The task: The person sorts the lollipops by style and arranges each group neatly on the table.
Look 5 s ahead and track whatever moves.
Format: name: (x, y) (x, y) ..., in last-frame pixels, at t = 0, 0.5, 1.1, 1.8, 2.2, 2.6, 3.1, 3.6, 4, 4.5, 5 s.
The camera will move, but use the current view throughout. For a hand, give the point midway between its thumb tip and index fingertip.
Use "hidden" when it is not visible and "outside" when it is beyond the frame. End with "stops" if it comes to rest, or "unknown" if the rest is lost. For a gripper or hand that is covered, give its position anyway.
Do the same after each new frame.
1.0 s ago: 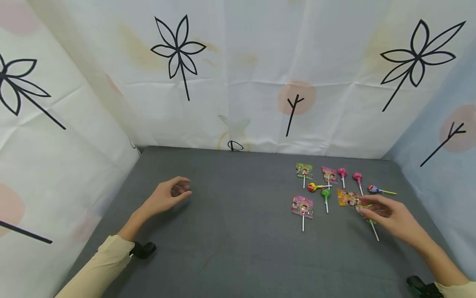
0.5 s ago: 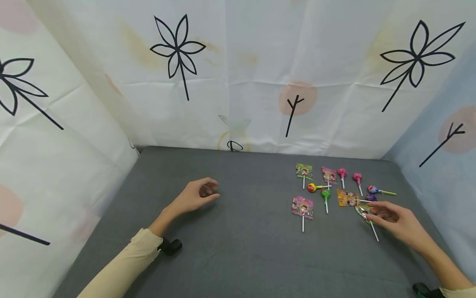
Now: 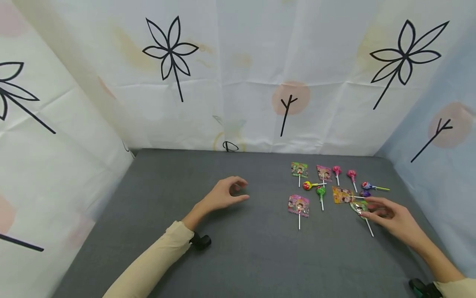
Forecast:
flat lollipop in pink wrapper: (299, 208) (299, 208) (299, 208) (299, 208) (300, 208) (299, 208) (299, 206) (297, 203) (297, 200) (284, 197) (264, 192)
left hand: (246, 192) (278, 199) (298, 205) (304, 206) (304, 207) (304, 206) (304, 203) (302, 199) (303, 196) (289, 193) (267, 188)

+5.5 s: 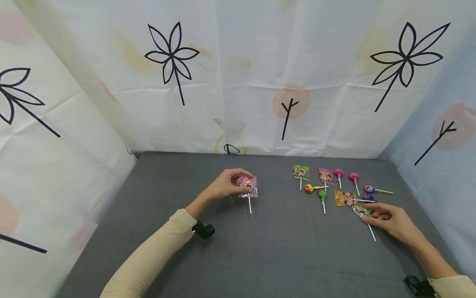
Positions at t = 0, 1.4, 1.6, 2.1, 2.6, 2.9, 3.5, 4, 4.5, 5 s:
flat lollipop in pink wrapper: (248, 190) (223, 175) (223, 175) (218, 174) stops
left hand: (251, 186) (225, 171) (224, 171) (219, 169) stops

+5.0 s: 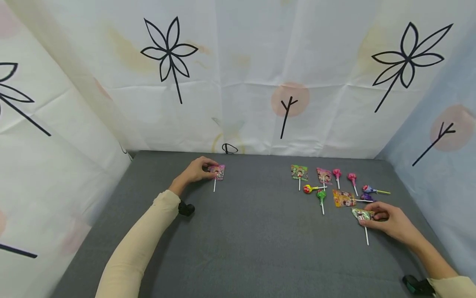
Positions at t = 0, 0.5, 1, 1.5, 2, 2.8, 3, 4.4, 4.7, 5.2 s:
flat lollipop in green wrapper: (363, 217) (364, 216) (360, 214) (348, 206) (325, 196) (287, 184) (283, 182) (239, 175) (234, 175) (231, 173)
right hand: (363, 217) (364, 214) (363, 210) (350, 202) (329, 193) (289, 181) (285, 179) (240, 172) (235, 171) (231, 169)

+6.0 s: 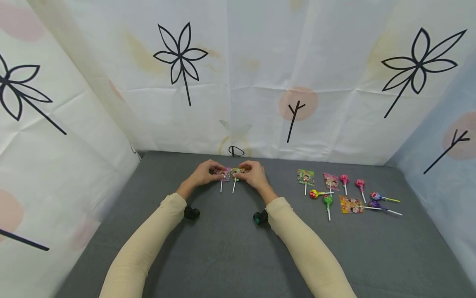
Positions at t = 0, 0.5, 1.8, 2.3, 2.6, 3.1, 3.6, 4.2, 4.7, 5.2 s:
right hand: (236, 171) (236, 171) (261, 172) (272, 181) (285, 189) (312, 195) (339, 200) (359, 204) stops

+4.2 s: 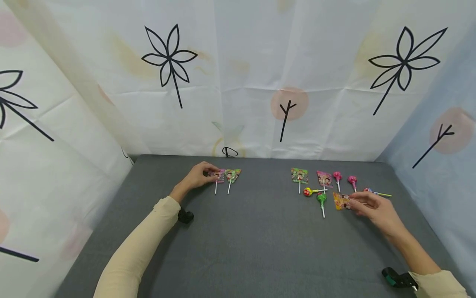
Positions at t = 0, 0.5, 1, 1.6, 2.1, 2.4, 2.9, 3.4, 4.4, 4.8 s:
flat lollipop in orange wrapper: (343, 202) (343, 202) (343, 202) (343, 201) (344, 199) (343, 198) (338, 197) (319, 196) (271, 194) (257, 188)
right hand: (351, 200) (351, 201) (350, 201) (347, 202) (346, 200) (347, 198) (344, 196) (325, 196) (277, 195) (261, 188)

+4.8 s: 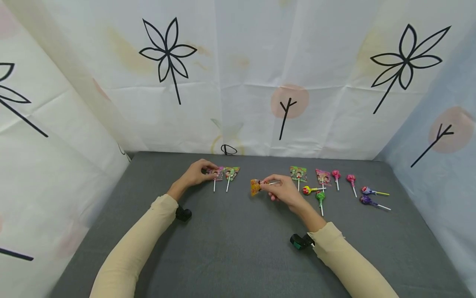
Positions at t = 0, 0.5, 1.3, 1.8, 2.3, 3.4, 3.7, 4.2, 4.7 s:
flat lollipop in orange wrapper: (257, 186) (245, 177) (245, 186) (245, 186) (245, 186) (249, 187) (251, 186) (251, 177) (252, 176)
right hand: (260, 186) (247, 177) (248, 178) (247, 177) (245, 183) (251, 186) (251, 185) (254, 180) (254, 173)

